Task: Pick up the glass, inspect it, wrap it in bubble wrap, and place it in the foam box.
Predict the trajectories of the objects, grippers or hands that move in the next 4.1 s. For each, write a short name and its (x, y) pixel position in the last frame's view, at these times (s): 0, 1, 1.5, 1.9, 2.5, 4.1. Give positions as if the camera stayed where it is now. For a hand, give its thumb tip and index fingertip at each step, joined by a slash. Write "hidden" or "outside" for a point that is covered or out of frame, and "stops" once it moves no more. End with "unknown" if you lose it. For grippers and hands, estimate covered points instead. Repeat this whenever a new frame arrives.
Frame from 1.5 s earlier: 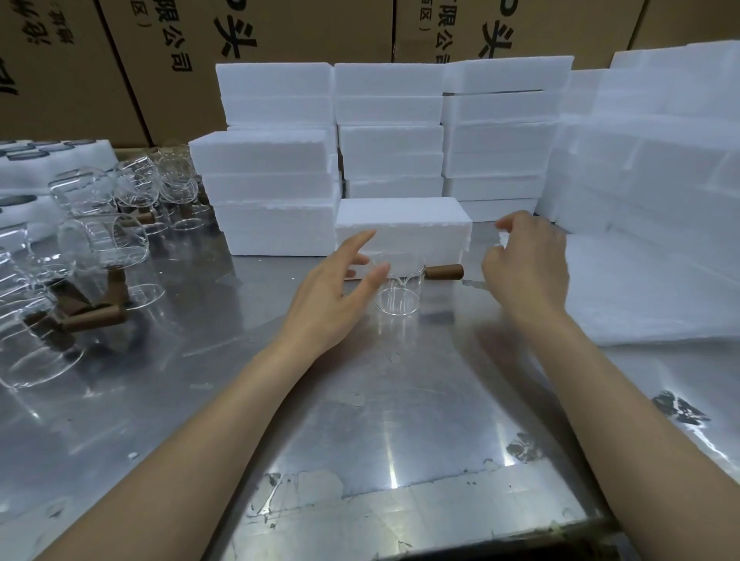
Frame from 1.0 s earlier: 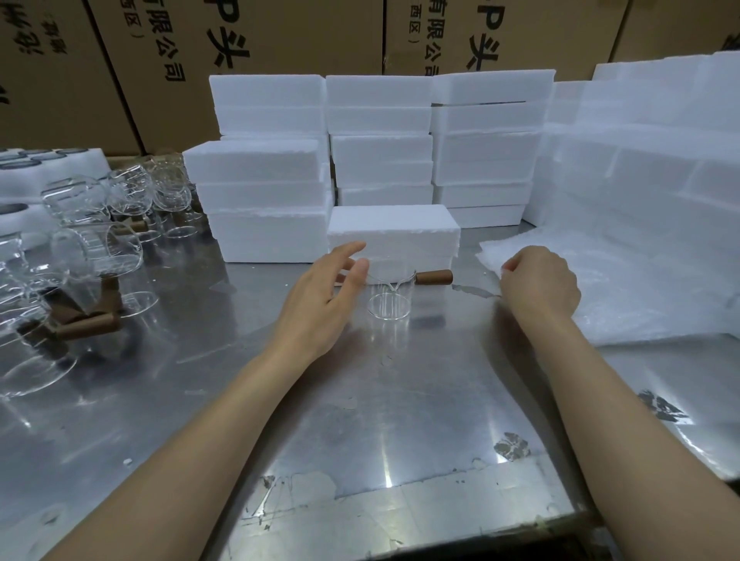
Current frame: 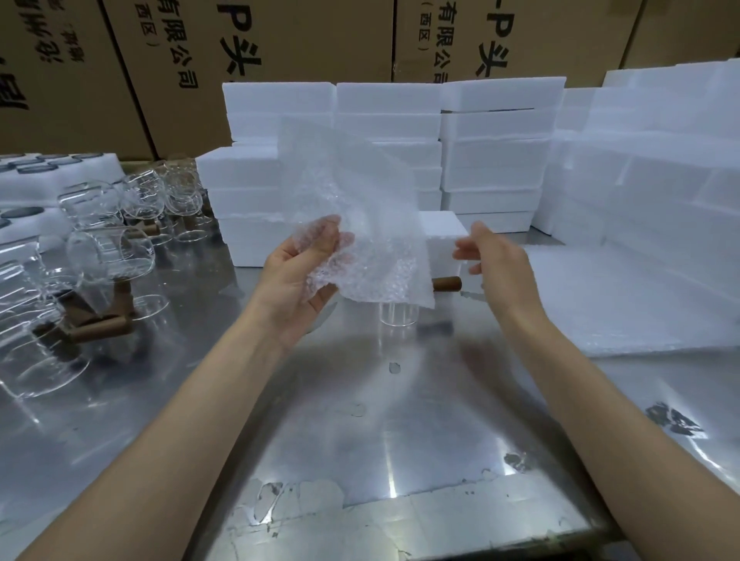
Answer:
glass cup with wooden handle: (399, 305) (399, 305) (399, 305) (399, 305) (440, 251) hidden
bubble wrap bag: (358, 220) (404, 239) (404, 241) (324, 223) (361, 248) (299, 264)
left hand: (336, 231)/(344, 224) (443, 305)/(389, 282) (360, 222)/(371, 226) (251, 187)/(253, 186) (310, 233)/(319, 223) (418, 275)/(427, 267)
right hand: (475, 222)/(454, 242) (397, 255)/(428, 280) (421, 233)/(400, 247) (466, 217)/(432, 238) (496, 236)/(473, 243) (403, 280)/(395, 270)

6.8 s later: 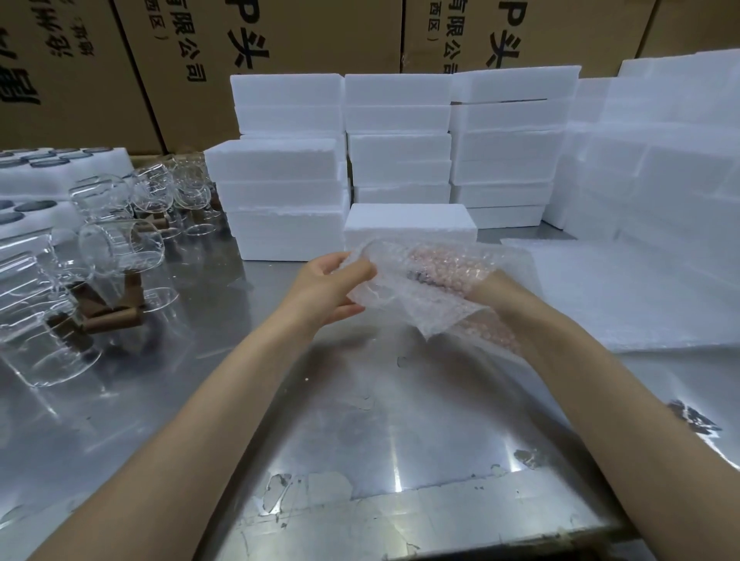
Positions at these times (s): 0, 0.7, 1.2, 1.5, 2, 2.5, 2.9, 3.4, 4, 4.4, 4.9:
glass cup with wooden handle: (382, 272) (340, 267) (375, 288) (377, 295) (378, 303) (374, 301) (381, 300) (381, 302) (388, 302) stops
bubble wrap bag: (434, 283) (389, 238) (404, 248) (390, 254) (390, 265) (380, 280) (386, 287) (383, 296) (391, 299) stops
left hand: (375, 266)/(371, 262) (335, 240)/(344, 275) (368, 252)/(363, 278) (374, 261)/(378, 286) (363, 265)/(352, 311) (390, 300)/(389, 265) (382, 285)/(386, 265) (369, 262)/(375, 271) (392, 277)/(368, 315) (387, 285)/(375, 303) (387, 272)/(382, 297)
right hand: (443, 291)/(431, 290) (428, 272)/(442, 219) (445, 228)/(451, 232) (408, 251)/(398, 256) (383, 298)/(382, 275) (383, 297)/(381, 287) (378, 303)/(391, 278) (377, 303)/(381, 278) (376, 316)/(389, 280) (373, 313)/(395, 308) (373, 302)/(381, 303)

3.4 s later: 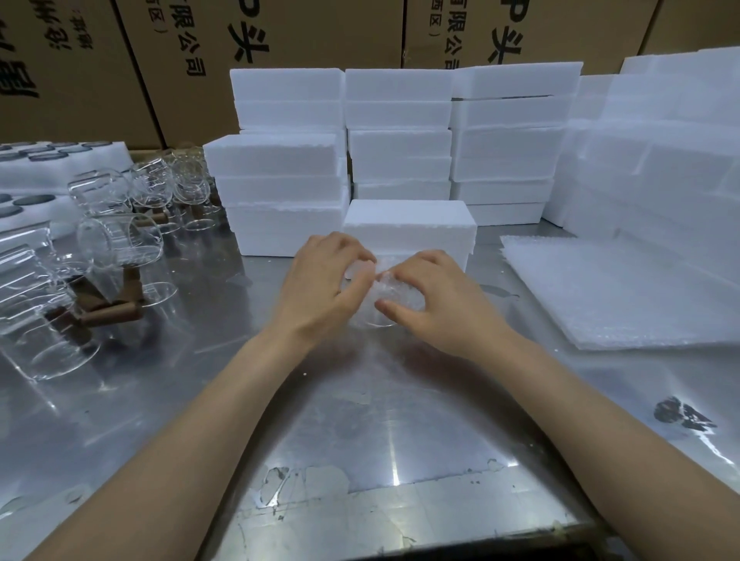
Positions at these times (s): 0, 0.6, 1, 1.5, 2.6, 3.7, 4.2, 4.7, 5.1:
glass cup with wooden handle: (379, 297) (387, 298) (388, 298) (386, 295) (383, 291) (381, 237) (421, 222) (409, 245) (407, 257)
bubble wrap bag: (382, 291) (389, 294) (389, 296) (388, 290) (390, 289) (387, 235) (425, 220) (414, 242) (412, 253)
white foam box lid: (409, 224) (409, 224) (409, 224) (409, 224) (567, 194) (536, 230) stops
white foam box base: (458, 263) (458, 263) (458, 263) (458, 263) (458, 263) (458, 263) (404, 253) (441, 285) (439, 287)
left hand: (368, 257)/(374, 266) (390, 272)/(367, 310) (386, 280)/(374, 299) (386, 267)/(381, 293) (388, 253)/(389, 245) (410, 254)/(365, 187) (382, 284)/(381, 258) (396, 289)/(389, 286) (405, 296)/(386, 250)
right hand: (375, 299)/(380, 273) (374, 311)/(388, 276) (371, 309)/(394, 304) (372, 298)/(380, 299) (608, 208)/(633, 213) (435, 212)/(427, 225) (479, 198)/(467, 210) (461, 219)/(447, 226) (458, 235)/(453, 255)

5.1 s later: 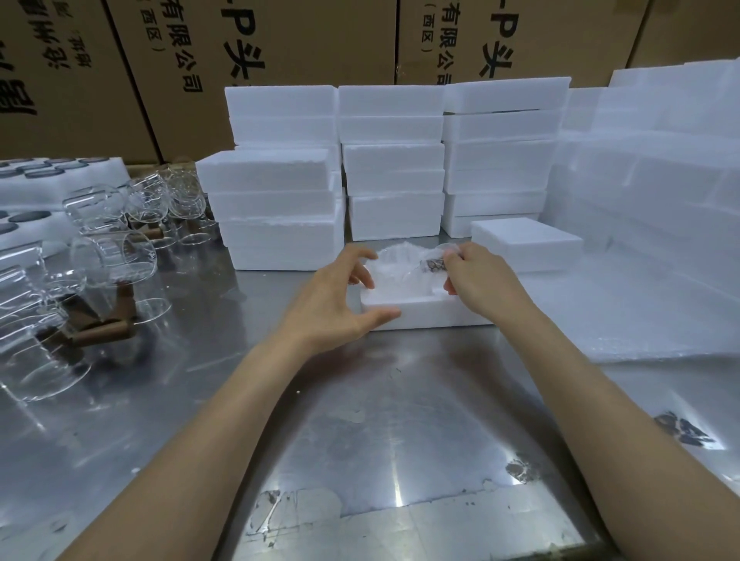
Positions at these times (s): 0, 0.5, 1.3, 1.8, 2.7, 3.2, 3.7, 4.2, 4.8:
white foam box lid: (526, 244) (526, 244) (509, 179) (435, 245) (432, 263) (431, 269) (429, 269) (428, 268) (477, 192)
white foam box base: (430, 304) (428, 305) (433, 307) (433, 307) (433, 307) (430, 319) (428, 317) (427, 317) (477, 238)
left hand: (399, 310)/(379, 264) (400, 315)/(393, 267) (406, 312)/(385, 247) (341, 232)/(357, 222) (365, 244)/(366, 238) (365, 260)/(365, 243) (359, 258)/(352, 242) (363, 255)/(379, 260) (419, 189)/(422, 196)
right hand: (452, 248)/(447, 267) (444, 253)/(446, 262) (525, 205)/(547, 187) (503, 248)/(485, 224) (478, 241)/(467, 239) (470, 249)/(455, 243) (467, 249)/(459, 225) (467, 252)/(462, 238) (512, 181)/(507, 182)

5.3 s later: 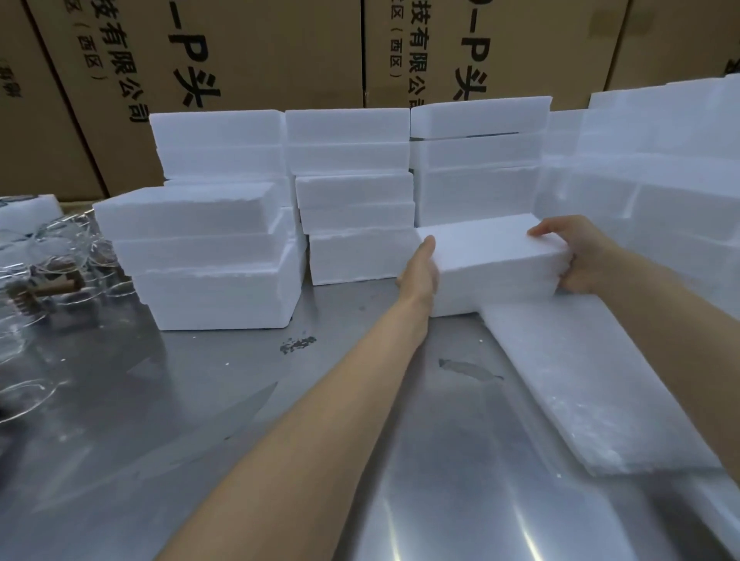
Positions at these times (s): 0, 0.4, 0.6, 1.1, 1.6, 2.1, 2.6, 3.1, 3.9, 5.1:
white foam box base: (491, 293) (501, 297) (502, 298) (497, 294) (489, 292) (494, 310) stops
two-piece white foam box: (192, 227) (192, 227) (192, 227) (192, 227) (192, 227) (192, 227) (200, 224) (281, 224) (336, 340) (293, 391)
left hand: (435, 240)/(431, 254) (468, 283)/(461, 273) (464, 278)/(463, 273) (462, 279)/(458, 276) (415, 293)/(396, 270) (157, 255)/(103, 243) (164, 251)/(130, 220) (216, 279)/(207, 213) (275, 372)/(270, 332) (46, 348)/outside
right hand: (526, 240)/(522, 242) (538, 240)/(547, 240) (551, 235)/(551, 233) (538, 236)/(538, 235) (532, 234)/(540, 230) (372, 242)/(372, 228) (260, 242)/(286, 217) (360, 255)/(385, 223) (427, 359)/(435, 323) (451, 314)/(446, 319)

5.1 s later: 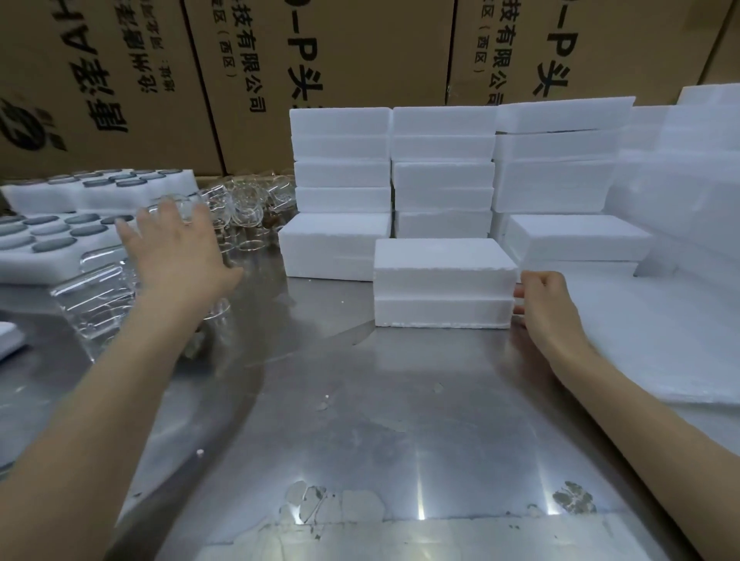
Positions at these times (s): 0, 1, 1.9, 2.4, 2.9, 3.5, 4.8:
glass cup with wooden handle: (191, 278) (357, 197) (424, 291) (428, 304) (449, 282) (440, 284) (439, 279)
left hand: (242, 271)/(195, 206) (383, 224)/(329, 167) (473, 304)/(442, 255) (442, 255)/(444, 272) (431, 263)/(449, 248) (469, 308)/(440, 266) (494, 296)/(434, 224)
right hand: (526, 274)/(518, 281) (559, 243)/(565, 230) (471, 265)/(466, 317) (476, 267)/(475, 321) (498, 256)/(488, 312) (493, 256)/(486, 313) (475, 270)/(482, 319)

